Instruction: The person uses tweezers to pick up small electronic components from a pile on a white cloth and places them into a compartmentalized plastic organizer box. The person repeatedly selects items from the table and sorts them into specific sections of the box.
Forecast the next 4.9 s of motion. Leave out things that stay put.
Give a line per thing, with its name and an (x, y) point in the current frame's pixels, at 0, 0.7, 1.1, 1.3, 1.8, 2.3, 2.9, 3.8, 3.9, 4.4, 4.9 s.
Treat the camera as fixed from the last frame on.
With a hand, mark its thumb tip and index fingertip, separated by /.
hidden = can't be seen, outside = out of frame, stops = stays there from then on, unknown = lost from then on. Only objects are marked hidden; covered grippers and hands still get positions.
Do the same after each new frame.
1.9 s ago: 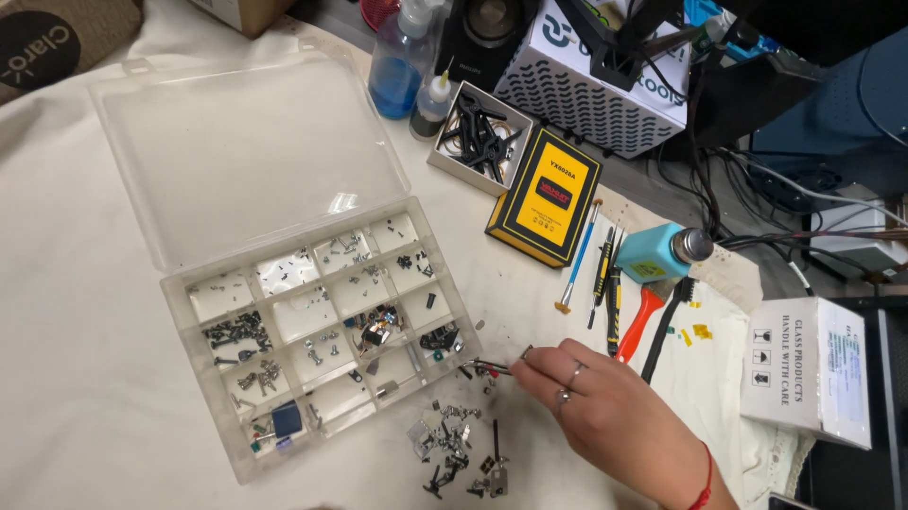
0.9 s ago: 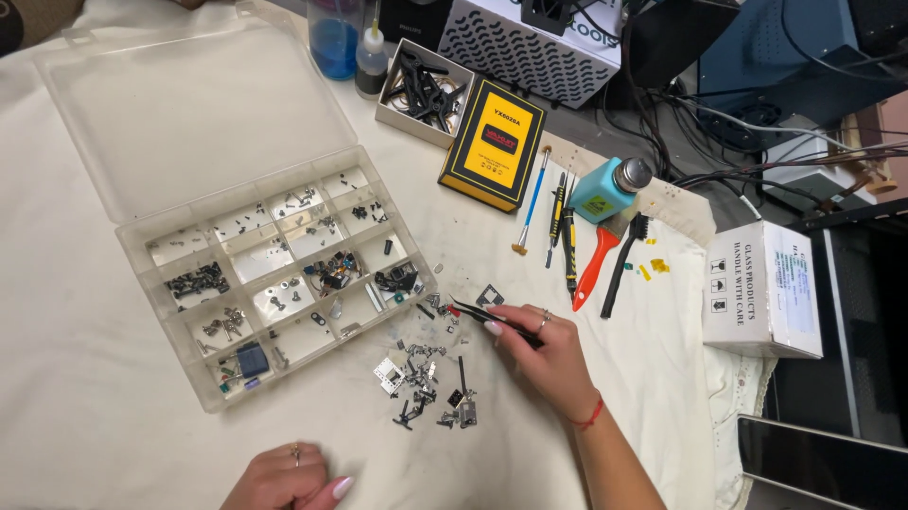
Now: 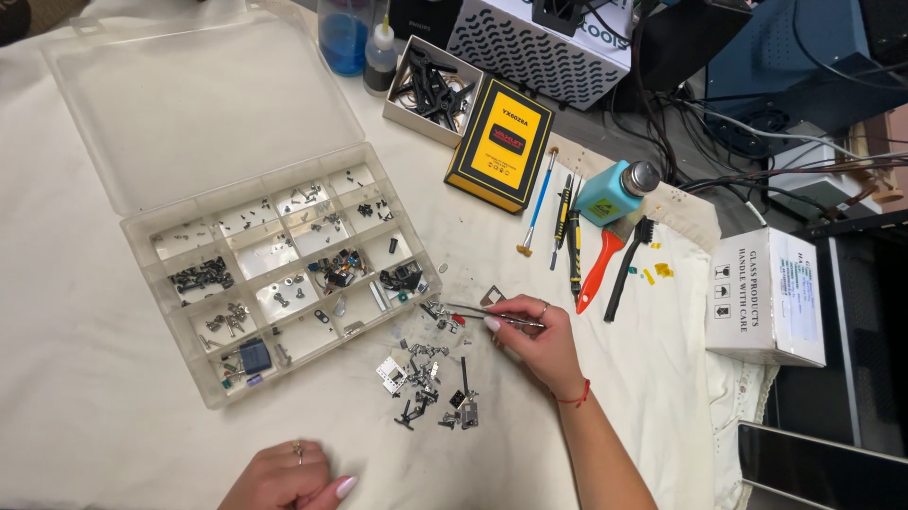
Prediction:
black curved tweezers: (494, 316) (486, 313) (513, 312) (465, 282) (223, 219) (224, 218) (437, 244) (524, 352) (519, 348) (502, 342) (501, 348)
tiny dark screw: hidden (441, 295) (458, 288) (400, 263) (158, 228) hidden hidden hidden hidden hidden hidden
left hand: (352, 478)/(298, 500) (354, 479)/(300, 501) (361, 482)/(303, 504) (366, 486)/(320, 504) (378, 488)/(349, 495) (367, 484)/(353, 491) (367, 489)/(331, 502) (355, 477)/(318, 494) stops
right hand: (488, 322)/(487, 313) (478, 316)/(483, 312) (504, 316)/(512, 310) (455, 287)/(463, 278) (216, 224)/(225, 222) (213, 228)/(222, 223) (425, 253)/(435, 240) (518, 356)/(517, 347) (516, 355)/(509, 334) (511, 355)/(503, 341) (502, 354)/(503, 344)

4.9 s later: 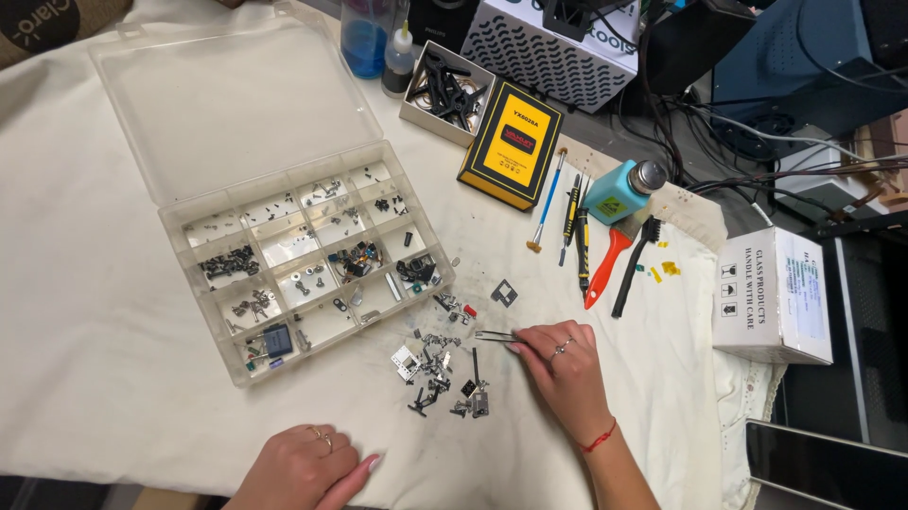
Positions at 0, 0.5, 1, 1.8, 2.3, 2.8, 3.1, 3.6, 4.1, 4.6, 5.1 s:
black curved tweezers: (514, 339) (511, 339) (511, 317) (363, 179) (369, 169) (493, 257) (530, 334) (532, 344) (515, 310) (505, 296) (500, 301)
tiny silver screw: (475, 334) (474, 333) (473, 309) (320, 182) hidden hidden hidden hidden hidden hidden hidden
left hand: (373, 460)/(339, 473) (373, 459)/(341, 472) (373, 461)/(340, 475) (383, 469)/(341, 479) (381, 467)/(339, 476) (371, 468)/(332, 483) (367, 466)/(332, 480) (379, 466)/(366, 419) (390, 473)/(364, 390) stops
right hand: (514, 345)/(516, 335) (514, 343)/(516, 338) (516, 321)/(519, 315) (359, 182)/(366, 177) (365, 174)/(373, 166) (483, 261)/(489, 250) (527, 335)/(529, 326) (533, 343)/(522, 335) (500, 310)/(501, 305) (496, 292)/(496, 300) (488, 300)/(489, 306)

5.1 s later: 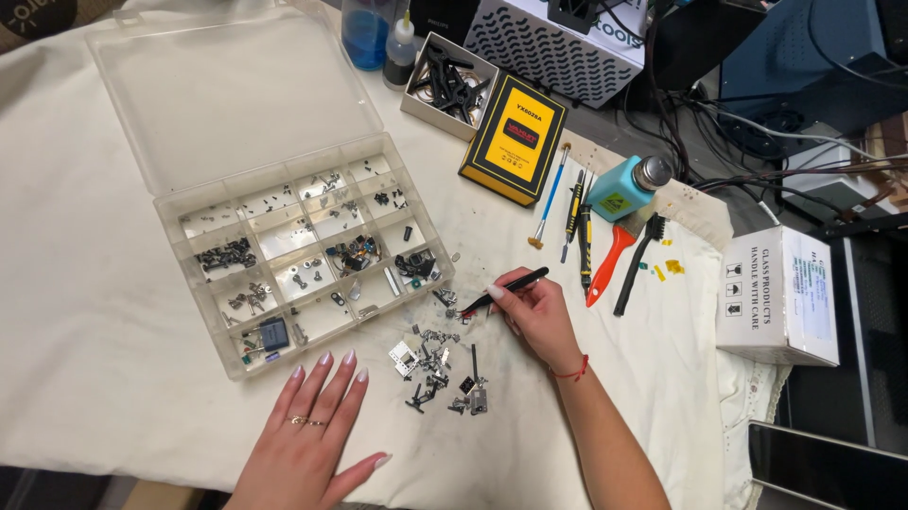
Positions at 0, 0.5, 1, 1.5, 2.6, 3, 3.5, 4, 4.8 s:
black curved tweezers: (505, 289) (511, 292) (500, 275) (428, 195) (354, 160) (473, 229) (539, 318) (530, 331) (533, 328)
tiny silver component: (461, 316) (462, 317) (438, 294) (358, 209) hidden hidden hidden hidden hidden
left hand: (389, 458)/(366, 376) (389, 459)/(367, 377) (391, 457)/(367, 380) (387, 457)/(368, 384) (383, 446)/(365, 387) (381, 462)/(360, 388) (378, 463)/(360, 386) (380, 479)/(359, 384) (380, 473)/(361, 384)
right hand: (493, 289)/(494, 294) (503, 289)/(501, 292) (491, 273)/(488, 271) (419, 196)/(418, 191) (326, 171)/(338, 176) (455, 228)/(456, 224) (531, 316)/(524, 311) (512, 329)/(514, 325) (515, 323)/(513, 324)

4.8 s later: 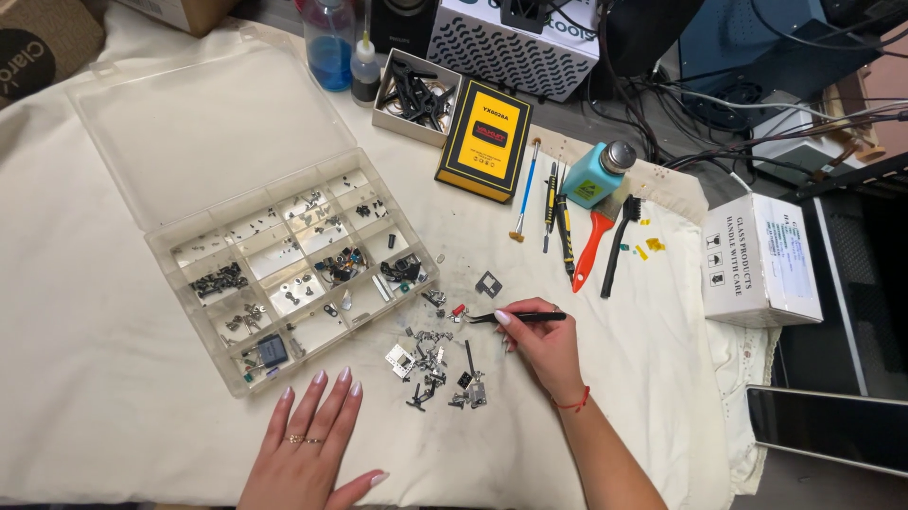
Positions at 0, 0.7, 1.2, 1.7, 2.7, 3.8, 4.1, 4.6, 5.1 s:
black curved tweezers: (518, 317) (513, 316) (517, 313) (516, 295) (338, 170) (409, 203) (534, 272) (529, 322) (514, 324)
tiny silver component: (468, 322) (468, 322) (466, 315) (453, 287) (284, 190) hidden hidden hidden hidden
left hand: (385, 473)/(357, 389) (387, 472)/(359, 390) (388, 469)/(361, 387) (388, 473)/(358, 391) (374, 454)/(352, 395) (380, 463)/(354, 391) (386, 475)/(356, 389) (380, 469)/(359, 392) (379, 469)/(361, 392)
right hand: (500, 314)/(499, 315) (499, 314)/(496, 311) (504, 312)/(503, 311) (503, 294)/(503, 291) (308, 173)/(317, 178) (385, 207)/(387, 198) (519, 266)/(519, 266) (515, 320)/(514, 319) (498, 323)/(499, 316)

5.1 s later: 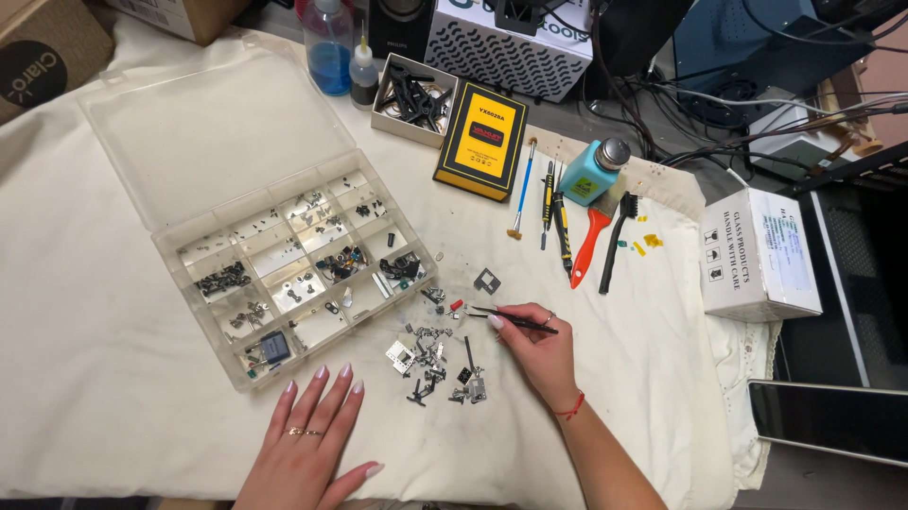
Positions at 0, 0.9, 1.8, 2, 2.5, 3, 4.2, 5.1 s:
black curved tweezers: (512, 320) (512, 322) (512, 321) (514, 321) (497, 297) (419, 260) (337, 182) (255, 294)
tiny silver screw: hidden (465, 311) (465, 311) (465, 310) (440, 286) (357, 272) (287, 203) (222, 312)
left hand: (380, 466)/(362, 389) (380, 465)/(361, 390) (381, 465)/(362, 388) (383, 464)/(362, 387) (386, 466)/(360, 390) (385, 472)/(361, 398) (351, 438)/(354, 398) (345, 436)/(355, 397)
right hand: (497, 320)/(498, 312) (496, 321)/(495, 316) (497, 321)/(496, 317) (499, 321)/(498, 317) (480, 295)/(478, 290) (407, 257)/(404, 261) (312, 185)/(320, 190) (227, 312)/(232, 309)

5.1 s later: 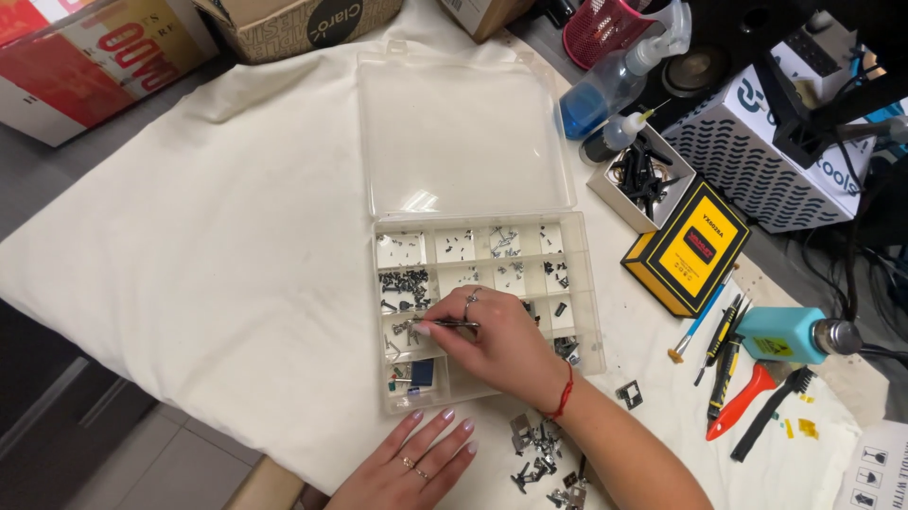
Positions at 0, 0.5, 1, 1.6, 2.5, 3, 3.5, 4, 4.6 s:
black curved tweezers: (451, 323) (509, 331) (704, 424) (692, 441) (690, 436) (671, 443) (654, 452) (650, 471) (647, 464)
left hand: (452, 485)/(472, 448) (453, 489)/(473, 446) outside/(477, 441) outside/(484, 442) outside/(491, 442) outside/(489, 440) outside/(486, 435) stops
right hand: (422, 330)/(422, 325) (481, 336)/(481, 323) (686, 410)/(685, 409) (684, 428)/(674, 426) (667, 429)/(674, 419) (647, 433)/(653, 432) (632, 439)/(644, 436) (632, 452)/(640, 452) (630, 448)/(638, 448)

